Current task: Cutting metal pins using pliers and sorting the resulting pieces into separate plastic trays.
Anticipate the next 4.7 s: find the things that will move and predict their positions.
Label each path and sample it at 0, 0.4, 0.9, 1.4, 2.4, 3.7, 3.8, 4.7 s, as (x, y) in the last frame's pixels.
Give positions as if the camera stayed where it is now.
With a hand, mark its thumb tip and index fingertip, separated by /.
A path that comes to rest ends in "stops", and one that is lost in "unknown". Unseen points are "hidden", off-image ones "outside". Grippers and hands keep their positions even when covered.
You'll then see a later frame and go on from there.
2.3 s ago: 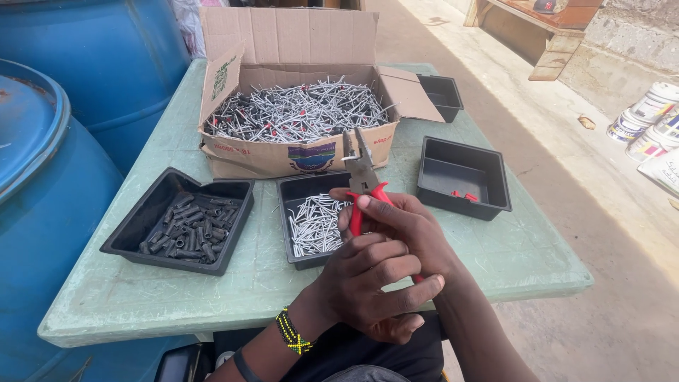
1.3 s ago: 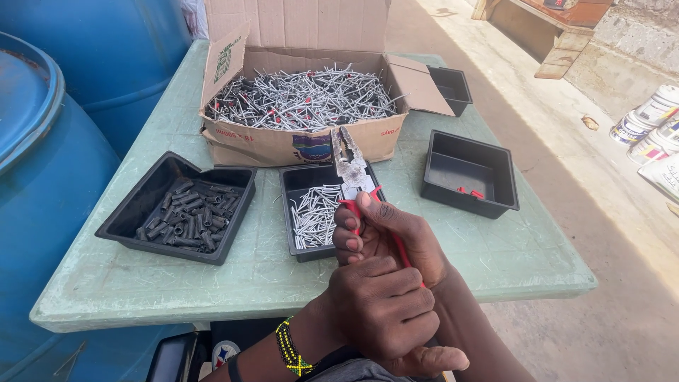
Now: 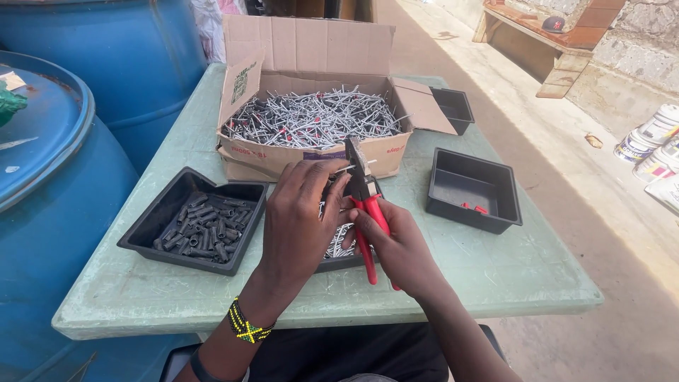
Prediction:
red-handled pliers: (365, 202) (364, 206) (367, 205) (369, 206) (376, 212) (384, 207) (382, 208) (363, 211)
silver metal pin: (354, 166) (354, 170) (356, 170) (349, 167) (338, 157) (340, 165) (344, 166) hidden
left hand: (343, 175)/(346, 159) (339, 176)/(339, 175) (341, 177)/(339, 177) (331, 169)/(331, 172) (321, 159)/(321, 160) (329, 163)/(331, 174) (331, 164)/(334, 174) (335, 171)/(344, 185)
right hand: (348, 209)/(344, 226) (344, 217)/(347, 230) (354, 217)/(352, 231) (360, 218)/(355, 234) (364, 218)/(355, 239) (371, 212)/(364, 232) (369, 213)/(362, 232) (350, 217)/(344, 232)

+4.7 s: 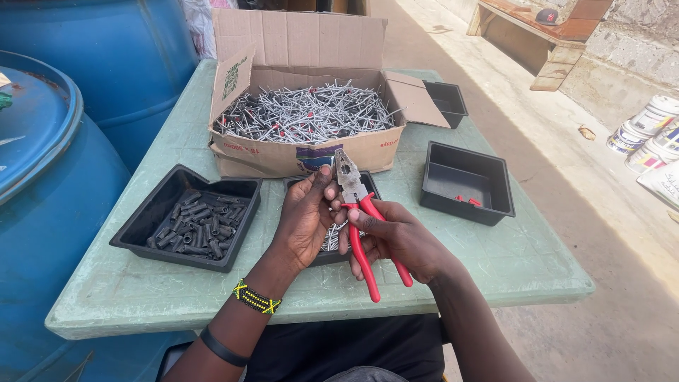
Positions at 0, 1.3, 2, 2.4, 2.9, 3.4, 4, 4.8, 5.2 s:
red-handled pliers: (358, 206) (392, 196) (412, 181) (400, 186) (382, 192) (370, 205) (371, 206) (379, 194) (372, 193)
silver metal pin: hidden hidden hidden hidden (340, 127) (354, 172) (359, 170) (376, 157) (366, 162)
left hand: (329, 166)/(338, 181) (332, 169)/(334, 172) (277, 129)/(284, 122) (274, 88)/(278, 92) (312, 124)/(321, 122) (333, 173)/(343, 161) (340, 177)/(347, 162) (408, 289)/(415, 273) (438, 308)/(433, 289)
right hand: (344, 211)/(339, 226) (377, 198)/(370, 219) (404, 184)/(379, 178) (393, 193)/(372, 191) (381, 200)/(354, 188) (365, 208)/(347, 214) (358, 206)/(348, 224) (370, 187)/(362, 213) (366, 189)/(360, 209)

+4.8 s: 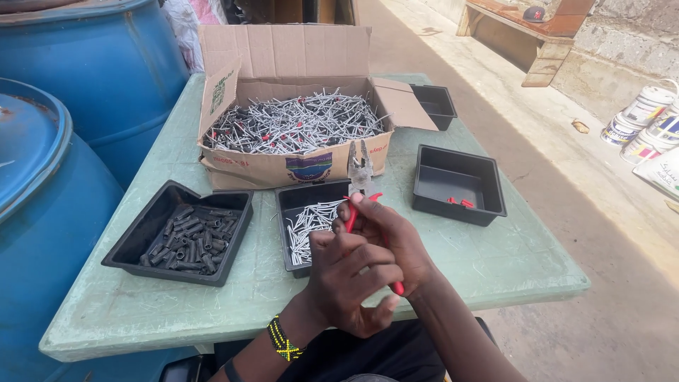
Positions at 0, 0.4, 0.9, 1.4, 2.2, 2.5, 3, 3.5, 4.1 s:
red-handled pliers: (363, 201) (357, 200) (352, 202) (359, 205) (353, 217) (351, 213) (380, 200) (363, 207) (389, 191)
silver metal pin: (360, 163) (352, 169) (352, 168) (352, 167) (340, 179) (322, 166) (328, 169) (323, 175) hidden
left hand: (394, 294)/(401, 278) (422, 312)/(419, 293) (415, 293)/(398, 295) (347, 202)/(349, 196) (318, 179)/(327, 175) (301, 172)/(307, 170) (304, 171)/(309, 173) (313, 181)/(313, 179) (280, 143)/(296, 138)
right hand: (356, 194)/(349, 220) (353, 195)/(347, 215) (344, 192)/(349, 220) (344, 220)/(335, 223) (340, 251)/(320, 222) (337, 234)/(327, 203) (360, 208)/(345, 187) (347, 216)/(341, 214) (386, 192)/(358, 176)

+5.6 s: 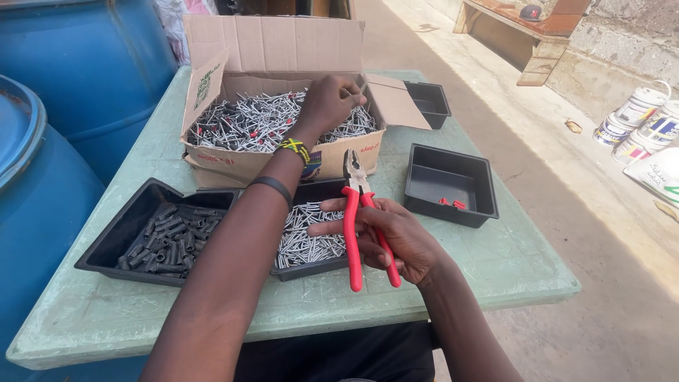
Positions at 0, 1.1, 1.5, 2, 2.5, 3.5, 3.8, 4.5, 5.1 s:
red-handled pliers: (359, 198) (338, 213) (337, 217) (343, 213) (342, 217) (343, 217) (350, 207) (333, 217) (328, 214)
silver metal pin: (361, 90) (314, 174) (326, 187) (333, 180) (338, 184) (337, 181) (339, 170) (327, 182) (325, 184)
left hand: (362, 99)/(362, 101) (292, 175)/(284, 188) (304, 184)/(307, 185) (304, 182)/(308, 192) (306, 185)/(311, 194) (304, 186)/(307, 198) (348, 235)/(342, 222) (371, 309)/(358, 310) (370, 296)/(352, 310)
right hand: (352, 216)/(326, 208) (330, 234)/(321, 224) (332, 226)/(322, 227) (334, 222)/(324, 219) (333, 224)/(317, 214) (332, 227)/(321, 224) (342, 214)/(345, 219) (335, 213)/(296, 215) (317, 210)/(284, 214)

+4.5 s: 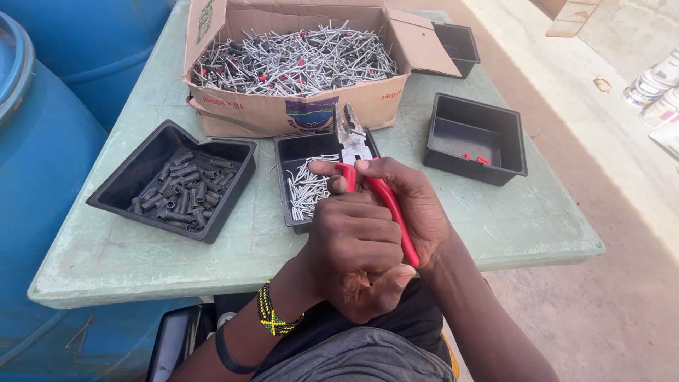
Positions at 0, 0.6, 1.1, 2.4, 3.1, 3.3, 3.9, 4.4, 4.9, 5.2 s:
red-handled pliers: (360, 168) (353, 165) (353, 164) (359, 161) (372, 156) (367, 159) (392, 154) (447, 118) (449, 116) (437, 121)
silver metal pin: (351, 129) (347, 133) (345, 133) (357, 118) (327, 103) hidden hidden hidden hidden hidden
left hand: (408, 268)/(387, 269) (404, 255)/(380, 268) (400, 255)/(382, 267) (329, 129)/(329, 128) (300, 109)/(314, 119) (299, 108)/(322, 127) (304, 123)/(310, 120) (311, 77)/(322, 75) (372, 74)/(384, 75) (370, 67)/(376, 70)
right hand: (360, 165)/(315, 166) (338, 161)/(301, 166) (335, 169)/(303, 165) (354, 175)/(340, 169) (360, 159)/(343, 165) (356, 159)/(334, 172) (384, 161)/(381, 175) (450, 119)/(417, 110) (453, 118)/(418, 112) (442, 119)/(406, 119)

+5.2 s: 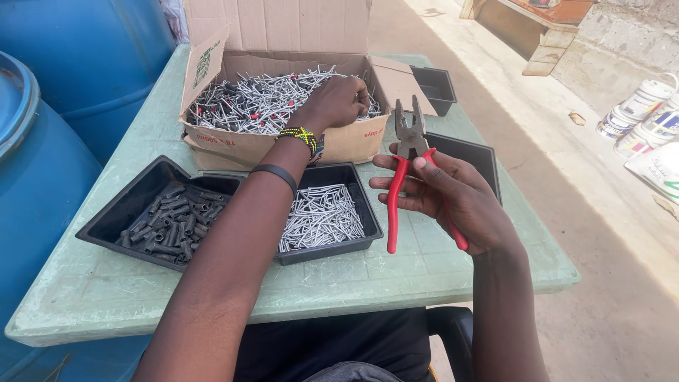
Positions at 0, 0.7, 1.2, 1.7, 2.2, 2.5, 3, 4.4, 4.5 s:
red-handled pliers: (414, 158) (408, 164) (354, 195) (345, 204) (344, 200) (345, 201) (346, 199) (350, 193) (352, 192)
silver metal pin: hidden (343, 64) (320, 158) (324, 171) (327, 169) (327, 168) (330, 166) (338, 156) (342, 156)
left hand: (357, 106)/(362, 109) (349, 68)/(348, 67) (325, 159)/(315, 158) (317, 169)/(316, 171) (314, 169)/(316, 179) (313, 168)/(315, 178) (319, 173)/(317, 174) (403, 316)/(390, 296) (398, 320)/(387, 299)
right hand: (417, 156)/(387, 155) (414, 163)/(389, 165) (357, 197)/(327, 186) (339, 199)/(322, 216) (338, 195)/(321, 210) (334, 196)/(325, 217) (339, 196)/(327, 212) (329, 197)/(339, 224) (335, 191)/(341, 223)

